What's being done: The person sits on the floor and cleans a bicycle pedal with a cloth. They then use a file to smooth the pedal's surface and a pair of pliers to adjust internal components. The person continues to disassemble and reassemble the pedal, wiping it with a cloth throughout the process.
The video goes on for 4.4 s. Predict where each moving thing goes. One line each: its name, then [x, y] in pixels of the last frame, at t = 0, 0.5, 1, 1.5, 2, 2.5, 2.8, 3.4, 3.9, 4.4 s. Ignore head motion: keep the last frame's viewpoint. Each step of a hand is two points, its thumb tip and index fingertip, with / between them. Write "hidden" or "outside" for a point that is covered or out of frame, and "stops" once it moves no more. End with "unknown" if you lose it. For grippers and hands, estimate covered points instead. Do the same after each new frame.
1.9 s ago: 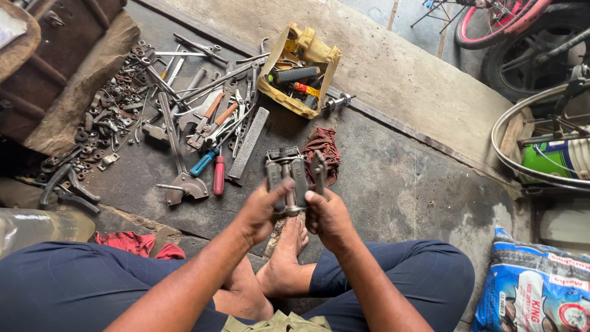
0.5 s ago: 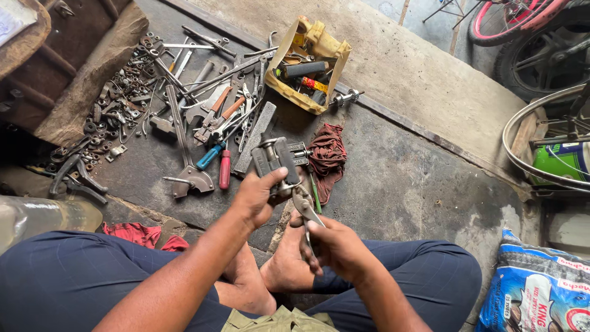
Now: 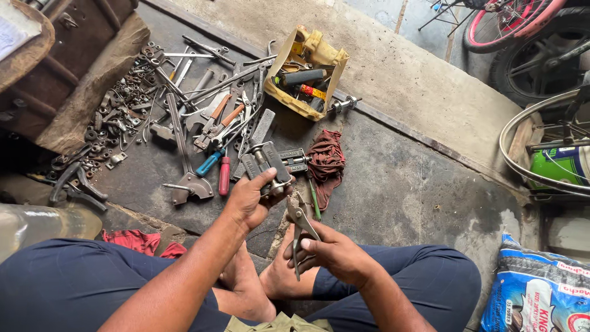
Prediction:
black bicycle pedal with metal frame: [266, 168] [271, 168] [245, 167] [278, 178] [284, 211] [265, 227] [272, 224] stops
silver metal pliers: [300, 227] [305, 207] [290, 193] [277, 250] stops
left hand: [272, 169]/[277, 166] [280, 173]/[278, 164] [253, 165]/[247, 158] [286, 176]/[280, 173] [298, 241]/[286, 190] [270, 244]/[255, 200] [282, 242]/[262, 198] stops
right hand: [306, 240]/[293, 220] [305, 232]/[307, 205] [298, 213]/[298, 183] [300, 174]/[300, 181] [292, 202]/[296, 213] [282, 225]/[290, 226] [289, 223]/[294, 220] [291, 224]/[291, 218] [292, 219]/[293, 212] [285, 220]/[292, 217]

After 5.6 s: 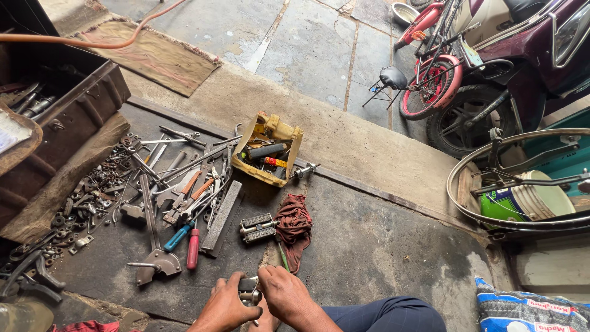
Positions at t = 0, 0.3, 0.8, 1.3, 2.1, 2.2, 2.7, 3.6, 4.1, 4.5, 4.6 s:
black bicycle pedal with metal frame: [250, 290] [250, 288] [249, 292] [246, 294] [247, 295] [248, 291] [248, 287] [252, 282] stops
left hand: [257, 312]/[241, 274] [259, 310]/[240, 267] [257, 318]/[237, 274] [255, 320]/[236, 277] [256, 317]/[238, 277] [257, 312]/[240, 277] [266, 311]/[240, 268] [267, 299]/[242, 272] [261, 286]/[241, 272] stops
right hand: [263, 286]/[266, 281] [261, 279]/[270, 282] [265, 292]/[264, 288] [258, 299]/[256, 294] [261, 298]/[258, 290] [263, 288]/[265, 279] [257, 281]/[264, 277] [261, 278]/[265, 274] [261, 282]/[267, 267] [265, 283]/[272, 269] [266, 283]/[273, 270]

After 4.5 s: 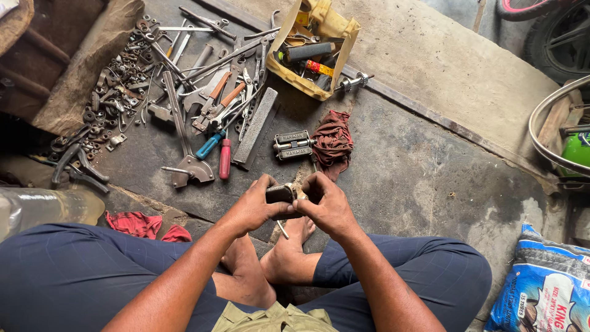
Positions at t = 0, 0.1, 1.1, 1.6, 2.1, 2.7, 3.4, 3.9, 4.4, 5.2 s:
black bicycle pedal with metal frame: [282, 196] [283, 196] [276, 187] [280, 195] [287, 206] [286, 207] [286, 208] [286, 208] [287, 210] [282, 194]
left hand: [293, 208]/[275, 189] [293, 210]/[277, 190] [280, 195]/[270, 179] [286, 203]/[279, 189] [288, 232]/[283, 193] [282, 232]/[282, 192] [281, 234]/[279, 191] [280, 232]/[279, 188] [278, 233]/[277, 191] [287, 194]/[262, 174]
right hand: [297, 204]/[306, 191] [299, 205]/[307, 192] [317, 188]/[311, 192] [329, 184]/[322, 176] [317, 183]/[309, 175] [307, 191]/[303, 188] [305, 198]/[306, 193] [303, 194]/[309, 196] [303, 192]/[311, 199] [299, 203]/[302, 182]

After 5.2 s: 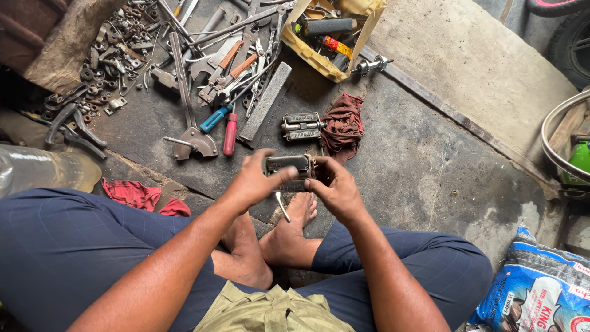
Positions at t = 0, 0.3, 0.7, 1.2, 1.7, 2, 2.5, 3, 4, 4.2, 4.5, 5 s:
left hand: [294, 173]/[268, 150] [284, 161]/[280, 162] [287, 171]/[287, 155] [288, 168]/[294, 163] [300, 192]/[275, 152] [280, 190]/[264, 145] [281, 193]/[269, 145] [279, 193]/[267, 148] [284, 190]/[274, 146] [284, 190]/[274, 149] [286, 195]/[278, 154] [281, 197]/[273, 152]
right hand: [306, 184]/[311, 162] [295, 185]/[304, 166] [287, 184]/[311, 153] [295, 179]/[307, 158] [305, 174]/[311, 158] [311, 174]/[308, 164] [310, 177]/[311, 171] [310, 176]/[311, 171] [320, 166]/[317, 182] [318, 176]/[320, 175] [316, 179]/[312, 168] [311, 182]/[316, 177]

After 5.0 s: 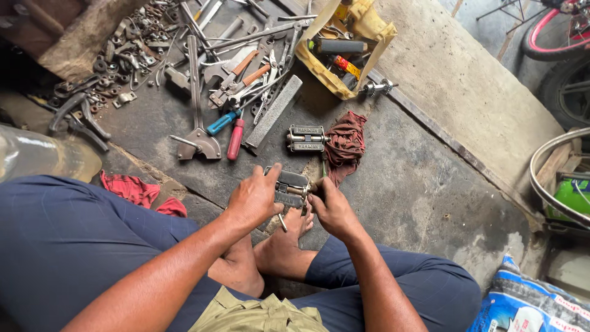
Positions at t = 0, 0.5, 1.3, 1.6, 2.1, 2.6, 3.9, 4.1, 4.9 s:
black bicycle pedal with metal frame: [289, 188] [288, 187] [285, 187] [287, 187] [287, 187] [292, 182] [282, 173] stops
left hand: [280, 207]/[276, 161] [280, 208]/[275, 163] [281, 210]/[274, 164] [282, 210]/[274, 162] [279, 209]/[278, 161] [269, 185]/[279, 175] [267, 158]/[269, 159] stops
right hand: [310, 194]/[315, 189] [311, 193]/[314, 186] [316, 191]/[311, 185] [301, 200]/[306, 189] [300, 198]/[307, 185] [310, 193]/[312, 180] [323, 192]/[324, 179] [308, 191]/[311, 183] [312, 189]/[314, 182]

